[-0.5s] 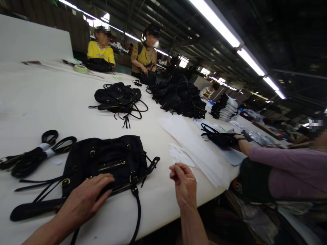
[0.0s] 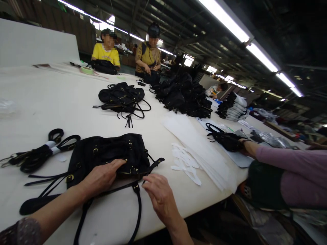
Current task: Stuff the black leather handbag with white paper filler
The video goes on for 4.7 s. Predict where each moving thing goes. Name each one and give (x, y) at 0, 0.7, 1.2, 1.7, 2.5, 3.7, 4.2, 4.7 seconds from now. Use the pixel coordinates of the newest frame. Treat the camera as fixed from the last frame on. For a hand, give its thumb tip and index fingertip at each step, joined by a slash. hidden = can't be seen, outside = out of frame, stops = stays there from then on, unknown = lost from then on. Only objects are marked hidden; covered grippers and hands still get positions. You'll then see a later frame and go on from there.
black leather handbag with gold buckles: (106, 163) (104, 164) (104, 158) (104, 158) (106, 158) (98, 159) (96, 159) (95, 160)
left hand: (114, 171)/(125, 162) (125, 187)/(135, 187) (126, 163)/(130, 163) (129, 164)/(132, 163) (132, 165)/(132, 163) (123, 168)/(121, 173) (122, 169)/(120, 174) (122, 170)/(119, 174)
right hand: (149, 188)/(142, 186) (142, 165)/(139, 167) (139, 160)/(135, 161) (138, 162)/(137, 163) (141, 162)/(140, 163) (134, 166)/(133, 168) (131, 166)/(131, 167) (130, 167)/(128, 169)

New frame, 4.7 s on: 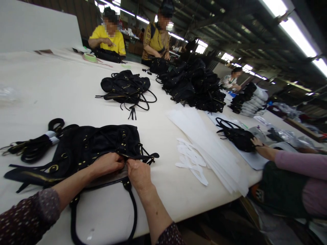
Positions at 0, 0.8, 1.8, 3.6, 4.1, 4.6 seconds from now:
right hand: (130, 163)/(128, 164) (128, 163)/(124, 162) (128, 160)/(125, 161) (136, 172)/(128, 164) unknown

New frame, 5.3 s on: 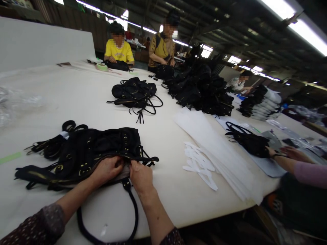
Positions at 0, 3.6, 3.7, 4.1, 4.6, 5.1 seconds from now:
bundled black strap with white wrap: hidden outside (18, 173) (67, 205) (75, 205) (71, 205)
left hand: (121, 163)/(122, 164) outside (12, 169)/(26, 163) (61, 190)/(75, 187) (83, 181)/(93, 166) (87, 175)/(92, 172)

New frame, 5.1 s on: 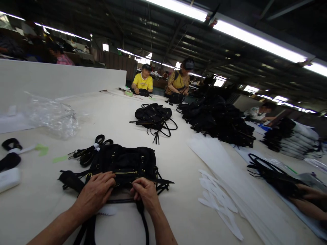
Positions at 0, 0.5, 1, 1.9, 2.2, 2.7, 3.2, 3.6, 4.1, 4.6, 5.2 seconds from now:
bundled black strap with white wrap: (95, 215) (103, 223) (112, 217) (123, 214) (127, 216) (127, 215) (127, 216) (126, 215) (128, 215) (131, 211) (137, 207)
left hand: (111, 187)/(115, 186) (118, 197)/(118, 199) (124, 189)/(125, 189) (132, 186)/(132, 189) (132, 188)/(134, 191) (133, 189)/(134, 191) (133, 195)/(136, 191) (134, 193)/(135, 194) (137, 194)/(138, 195) (143, 189)/(141, 191) (137, 187)/(139, 186)
right hand: (134, 184)/(133, 186) (133, 185)/(133, 187) (134, 193)/(132, 194) (135, 191)/(134, 192) (136, 192)/(136, 193) (138, 194)/(137, 194) (138, 192)/(137, 195) (138, 192)/(137, 195) (150, 195)/(147, 190) (152, 194)/(147, 185) (147, 188)/(148, 187)

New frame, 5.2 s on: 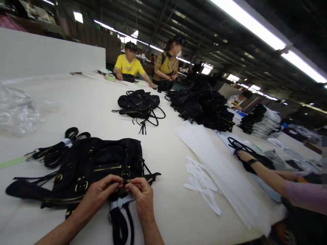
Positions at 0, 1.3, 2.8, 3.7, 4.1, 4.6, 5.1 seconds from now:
left hand: (118, 183)/(121, 181) (120, 187)/(123, 186) (120, 185)/(122, 177) (119, 186)/(123, 174) (118, 186)/(122, 174) (113, 187)/(118, 177) (103, 178)/(108, 176)
right hand: (129, 184)/(131, 181) (129, 187)/(127, 185) (128, 187)/(126, 187) (125, 187)/(124, 187) (125, 188)/(121, 189) (131, 190)/(127, 187) (122, 224)/(124, 210)

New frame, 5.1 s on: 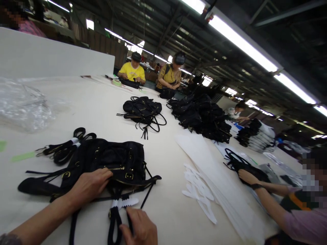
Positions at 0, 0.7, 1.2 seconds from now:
black leather handbag with gold buckles: (105, 168) (105, 172) (107, 176)
left hand: (108, 178)/(112, 177) (114, 158)/(116, 159) (120, 172)/(122, 174)
right hand: (124, 223)/(126, 210) (119, 212)/(125, 190) (108, 200)/(104, 193)

